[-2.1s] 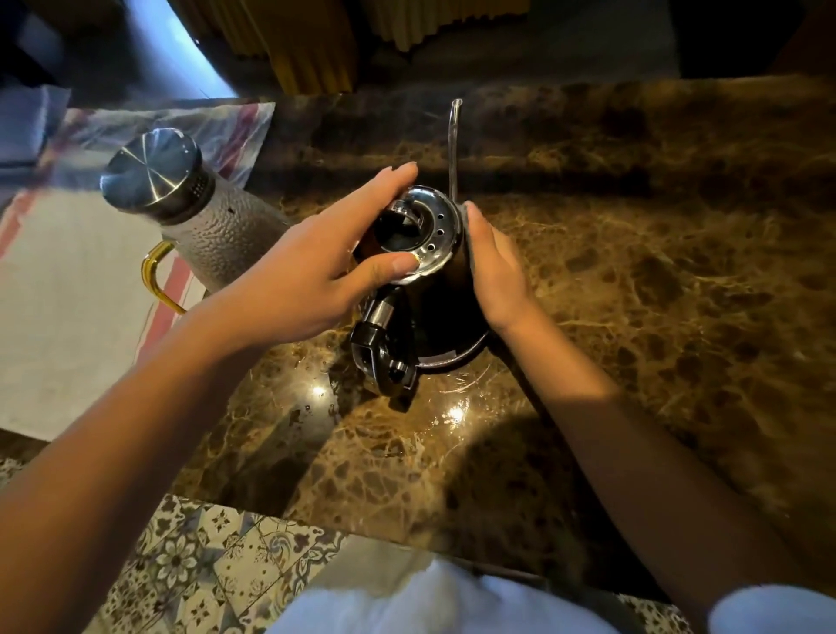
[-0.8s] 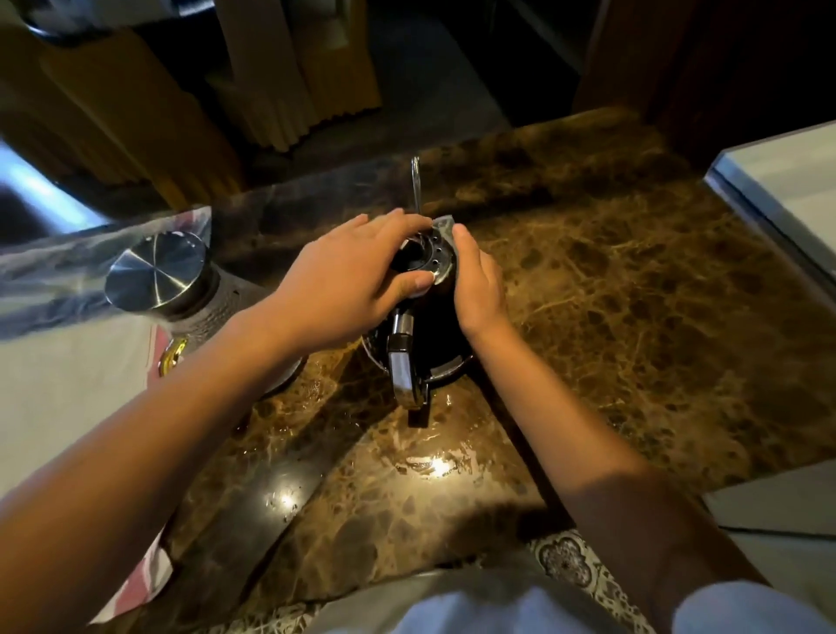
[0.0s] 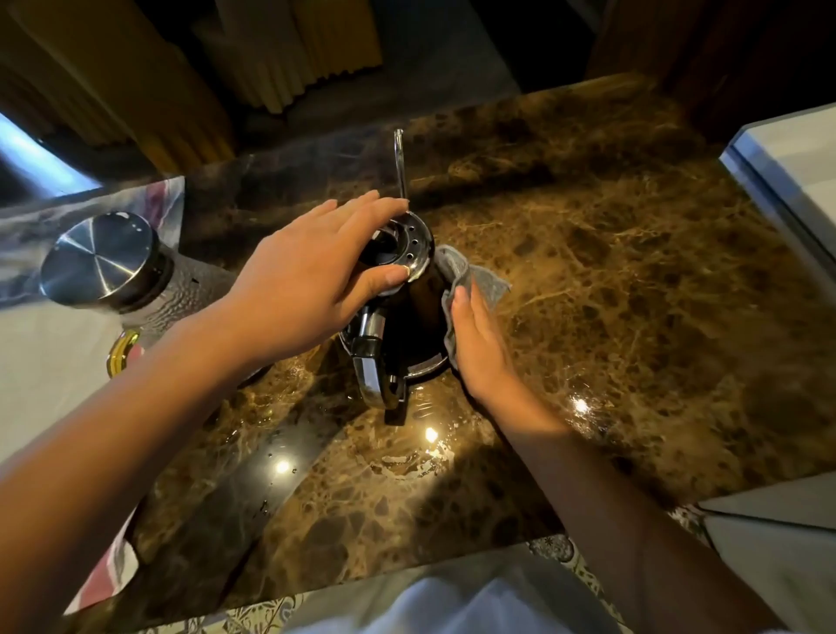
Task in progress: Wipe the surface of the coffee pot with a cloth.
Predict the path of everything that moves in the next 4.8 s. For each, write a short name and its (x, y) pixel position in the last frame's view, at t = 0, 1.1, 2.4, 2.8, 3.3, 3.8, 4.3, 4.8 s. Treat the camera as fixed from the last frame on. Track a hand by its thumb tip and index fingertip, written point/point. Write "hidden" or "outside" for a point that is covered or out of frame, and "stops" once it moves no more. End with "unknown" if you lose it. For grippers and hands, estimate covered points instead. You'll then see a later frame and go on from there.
black gooseneck coffee pot: (398, 301) (406, 310) (385, 279) (388, 297) stops
small gray cloth: (464, 285) (454, 229) (485, 335) (438, 381) (491, 293) (431, 248) (423, 287) (418, 316)
left hand: (407, 266)/(401, 198) (392, 283)/(398, 207) (368, 265)/(371, 170) (363, 288)/(382, 194) (389, 273)/(389, 212) stops
right hand: (452, 281)/(457, 268) (457, 201)/(443, 185) (479, 309)/(469, 301) (445, 392)/(431, 381) (540, 238)/(498, 250) (436, 266)/(433, 243) (431, 235)/(417, 230) (413, 284)/(422, 233)

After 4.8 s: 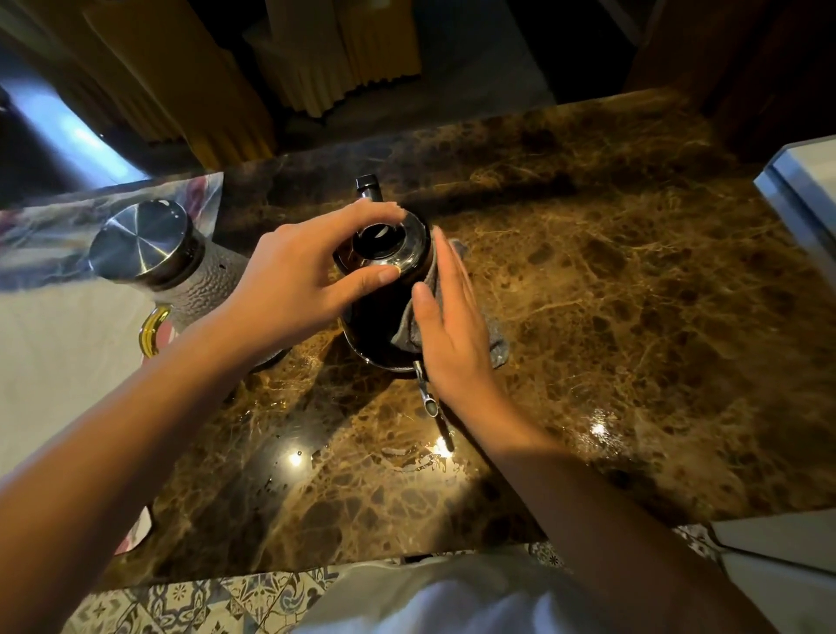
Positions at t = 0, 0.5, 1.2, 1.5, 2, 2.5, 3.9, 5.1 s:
small gray cloth: (425, 314) (449, 295) (460, 326) (470, 342) (446, 313) (488, 327) (421, 281) (439, 352)
left hand: (394, 272)/(398, 212) (391, 268)/(395, 209) (387, 265)/(391, 206) (388, 270)/(391, 212) (378, 264)/(386, 208) (381, 262)/(388, 215) (399, 280)/(408, 212) (393, 280)/(405, 209)
right hand: (421, 282)/(435, 235) (429, 230)/(403, 243) (424, 358)/(442, 255) (432, 256)/(420, 239) (426, 233)/(401, 232) (462, 253)/(433, 241) (435, 235)/(432, 195) (414, 347)/(456, 268)

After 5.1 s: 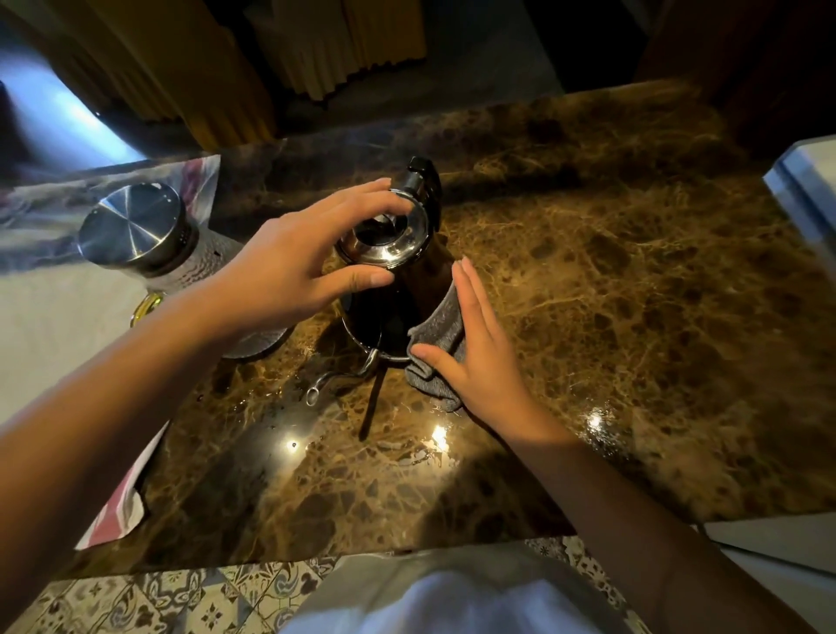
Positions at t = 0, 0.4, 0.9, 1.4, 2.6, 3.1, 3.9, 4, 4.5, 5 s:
black gooseneck coffee pot: (396, 281) (397, 280) (394, 279) (403, 281) (383, 300) (383, 300) (403, 282) (403, 281) (418, 277) (436, 283)
small gray cloth: (438, 346) (449, 355) (440, 321) (479, 290) (461, 291) (391, 321) (471, 203) (448, 207) (526, 257) (558, 347)
left hand: (392, 273)/(406, 200) (393, 271)/(408, 198) (391, 273)/(407, 198) (388, 275)/(408, 204) (434, 235)/(433, 230) (378, 244)/(379, 238) (408, 260)/(374, 191) (411, 255)/(374, 187) (415, 267)/(393, 197) (396, 284)/(419, 210)
right hand: (412, 341)/(457, 262) (453, 312)/(468, 268) (448, 222)/(418, 229) (480, 217)/(471, 253) (558, 157)/(498, 209) (421, 312)/(416, 246) (443, 156)/(411, 157) (436, 163)/(400, 166) (492, 213)/(483, 200) (516, 318)/(529, 288)

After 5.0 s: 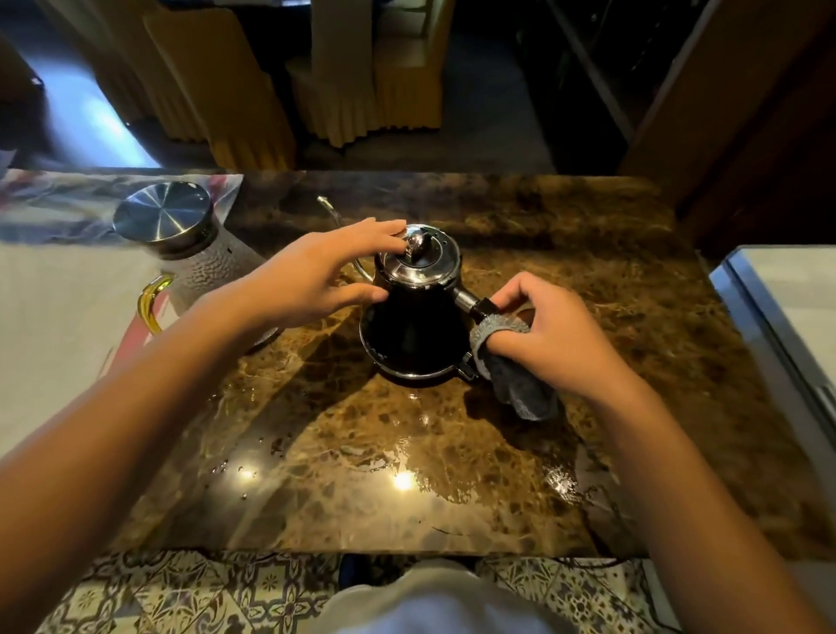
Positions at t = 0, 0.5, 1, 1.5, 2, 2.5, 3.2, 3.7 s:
black gooseneck coffee pot: (417, 305) (400, 316) (391, 317) (403, 320) stops
small gray cloth: (512, 369) (456, 401) (422, 415) (480, 349) (535, 304) (736, 233) (655, 351) (645, 330)
left hand: (382, 296)/(410, 238) (373, 303)/(403, 249) (359, 301)/(391, 249) (432, 305)/(439, 262) (514, 242)/(524, 234) (679, 201)/(672, 204) (607, 294)/(606, 296) (604, 315)/(601, 282)
right hand: (480, 339)/(493, 315) (432, 377)/(447, 353) (401, 384)/(411, 362) (467, 290)/(473, 292) (594, 267)/(581, 260) (805, 212)/(804, 209) (686, 280)/(689, 288) (668, 281)/(690, 258)

